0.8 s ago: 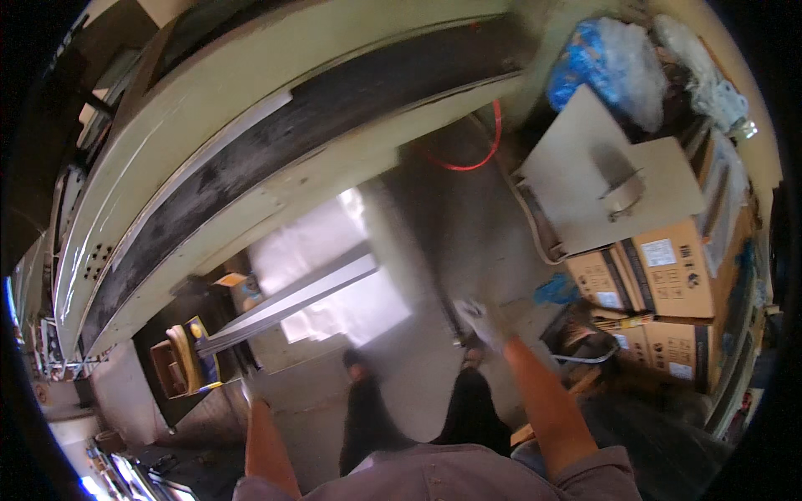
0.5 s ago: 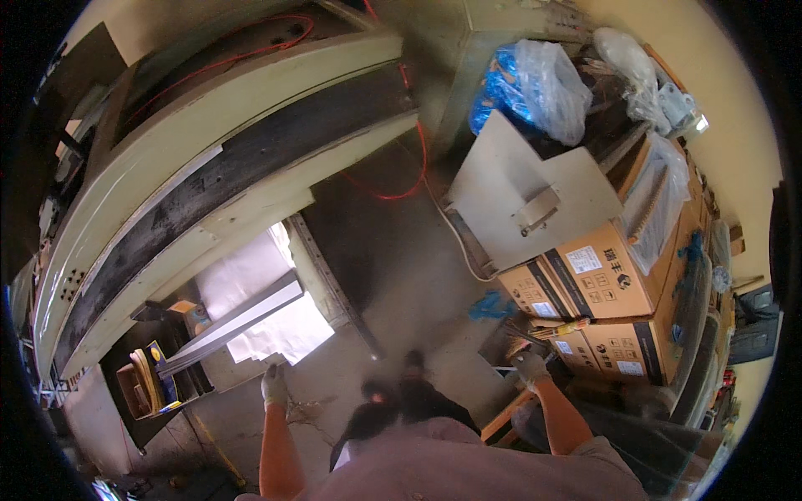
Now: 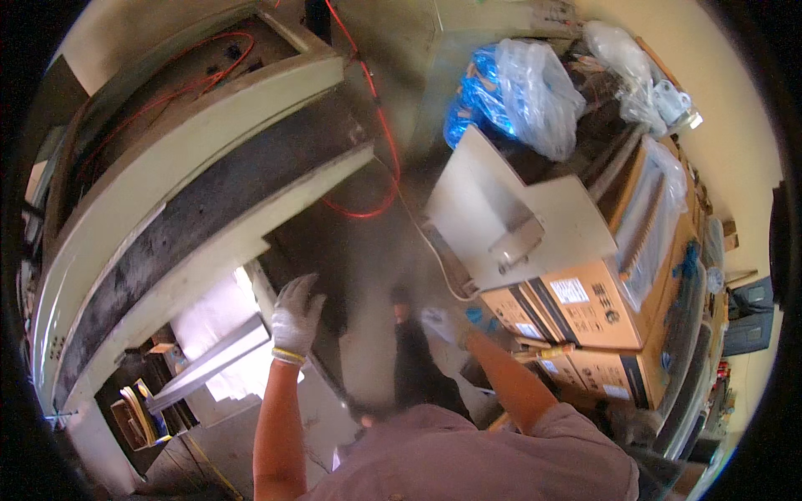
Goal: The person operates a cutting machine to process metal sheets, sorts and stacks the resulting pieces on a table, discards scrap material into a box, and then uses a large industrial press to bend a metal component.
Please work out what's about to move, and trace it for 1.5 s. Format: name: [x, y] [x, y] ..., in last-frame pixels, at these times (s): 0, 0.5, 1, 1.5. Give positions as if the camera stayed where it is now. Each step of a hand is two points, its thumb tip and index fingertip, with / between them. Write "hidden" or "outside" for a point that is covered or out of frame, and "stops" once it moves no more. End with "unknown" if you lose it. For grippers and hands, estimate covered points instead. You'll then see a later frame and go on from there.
left hand: [320, 299]/[311, 278] [373, 164]/[372, 133] [375, 165]/[369, 145] [375, 161]/[370, 147]
right hand: [424, 320]/[423, 314] [389, 146]/[392, 147] [367, 102]/[367, 100] [370, 118]/[372, 117]

